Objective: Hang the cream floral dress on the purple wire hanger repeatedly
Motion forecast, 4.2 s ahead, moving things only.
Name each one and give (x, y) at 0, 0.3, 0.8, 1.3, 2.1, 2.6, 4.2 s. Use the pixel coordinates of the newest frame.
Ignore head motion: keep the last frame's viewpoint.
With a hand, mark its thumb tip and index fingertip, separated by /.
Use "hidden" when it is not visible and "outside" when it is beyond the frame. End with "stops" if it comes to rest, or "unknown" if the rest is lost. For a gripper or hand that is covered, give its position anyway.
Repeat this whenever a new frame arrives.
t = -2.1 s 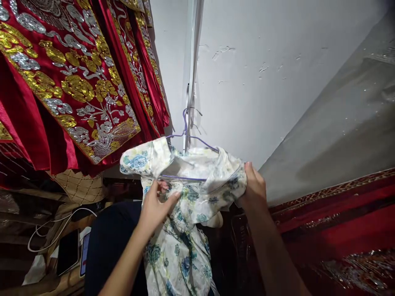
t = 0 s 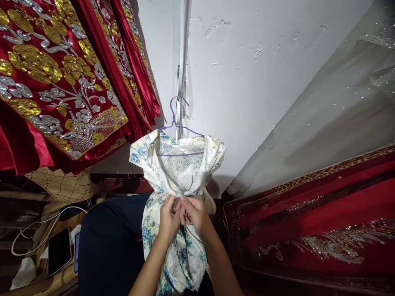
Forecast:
cream floral dress: (177, 210) (176, 209) (176, 208) (173, 210) (181, 239) (177, 237) (172, 222)
left hand: (182, 203)/(183, 204) (181, 207)/(179, 214) (169, 156)/(169, 147) (110, 158)/(110, 161) (185, 207)/(194, 195) (179, 222)/(195, 200) (129, 184)/(129, 187)
right hand: (181, 195)/(178, 210) (182, 152)/(178, 161) (175, 150)/(172, 164) (173, 193)/(176, 208) (198, 181)/(175, 193) unknown

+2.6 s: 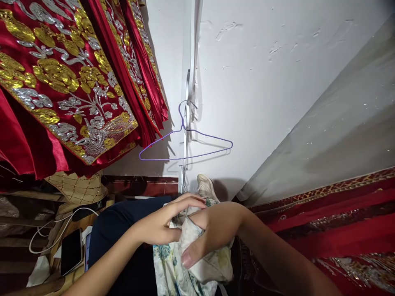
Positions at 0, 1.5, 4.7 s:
cream floral dress: (188, 251) (181, 231) (181, 224)
left hand: (191, 234)/(207, 210) (138, 189)/(137, 192) (163, 211)/(161, 203)

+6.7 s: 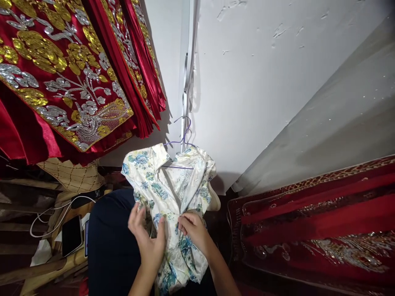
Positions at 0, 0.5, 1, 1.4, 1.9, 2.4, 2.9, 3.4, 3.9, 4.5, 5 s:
cream floral dress: (176, 218) (176, 217) (180, 216) (181, 212) (183, 222) (185, 233) (182, 236) (189, 225) (180, 218) (187, 208) (182, 209)
purple wire hanger: (184, 146) (184, 146) (184, 146) (184, 146) (184, 146) (184, 146) (184, 146) (184, 146) (181, 147) (187, 120) (181, 132)
left hand: (163, 218)/(146, 206) (178, 220)/(173, 210) (181, 194)/(181, 183) (170, 149)/(171, 150) (151, 189)/(152, 191) (174, 197)/(176, 202) (183, 206)/(187, 175) (172, 209)/(170, 203) (146, 196)/(144, 205) (151, 192)/(153, 195) (135, 158)/(138, 160)
right hand: (178, 219)/(180, 231) (180, 210)/(179, 221) (190, 163)/(184, 173) (188, 170)/(185, 179) (185, 210)/(185, 223) (200, 202)/(194, 209) (198, 175)/(172, 190) (252, 190)/(250, 180) (210, 163)/(208, 163) (230, 148)/(224, 145) (222, 153)/(214, 152)

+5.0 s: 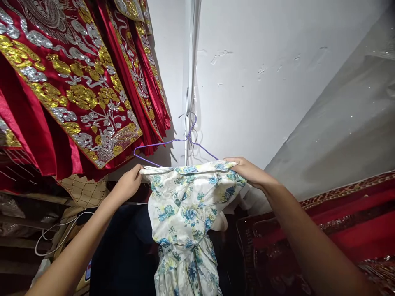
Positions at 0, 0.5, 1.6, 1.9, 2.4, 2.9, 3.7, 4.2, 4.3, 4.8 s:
cream floral dress: (186, 226) (187, 224) (193, 219) (192, 222) (189, 224) (191, 225) (196, 217) (197, 218) (197, 220) (194, 223)
purple wire hanger: (184, 150) (185, 149) (190, 147) (188, 151) (190, 150) (190, 150) (195, 144) (193, 148) stops
left hand: (142, 174)/(145, 175) (147, 164)/(145, 147) (152, 171)/(153, 169) (146, 175)/(147, 174) (133, 167)/(143, 158) (134, 170)/(142, 161) (133, 158)/(142, 158) (136, 176)/(145, 159) (135, 174)/(145, 161) (128, 177)/(139, 166)
right hand: (223, 169)/(215, 168) (223, 173)/(214, 171) (253, 151)/(242, 154) (240, 154)/(234, 156) (235, 159)/(232, 159) (244, 163)/(239, 163) (250, 155)/(244, 157) (250, 155)/(244, 154) (253, 154)/(248, 150) (244, 161)/(240, 163)

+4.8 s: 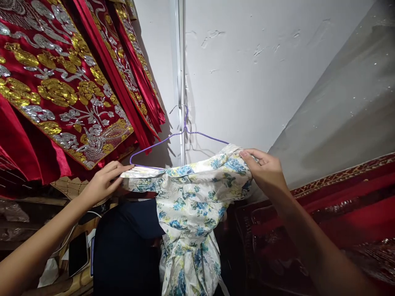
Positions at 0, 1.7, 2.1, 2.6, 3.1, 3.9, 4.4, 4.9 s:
cream floral dress: (190, 218) (188, 210) (175, 236) (154, 231) (176, 205) (176, 212) (180, 213) (180, 215)
purple wire hanger: (184, 143) (193, 131) (152, 189) (127, 171) (175, 136) stops
left hand: (122, 176)/(132, 164) (148, 129)/(153, 135) (163, 147)/(166, 162) (164, 147)/(178, 153) (133, 177)/(144, 171) (144, 152)/(140, 151) (160, 149)/(159, 151) (172, 173)/(168, 175)

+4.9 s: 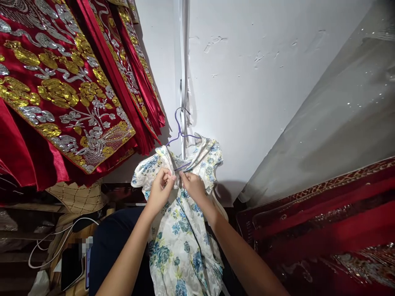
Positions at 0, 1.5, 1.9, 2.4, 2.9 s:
cream floral dress: (183, 220) (188, 216) (188, 212) (190, 219) (183, 232)
left hand: (175, 176)/(171, 178) (187, 223)/(187, 229) (193, 229)/(195, 228) (188, 164)/(189, 159) (130, 189)/(130, 191)
right hand: (181, 173)/(185, 185) (185, 183)/(183, 193) (186, 155)/(180, 166) (195, 165)/(190, 178) (188, 215)/(189, 232)

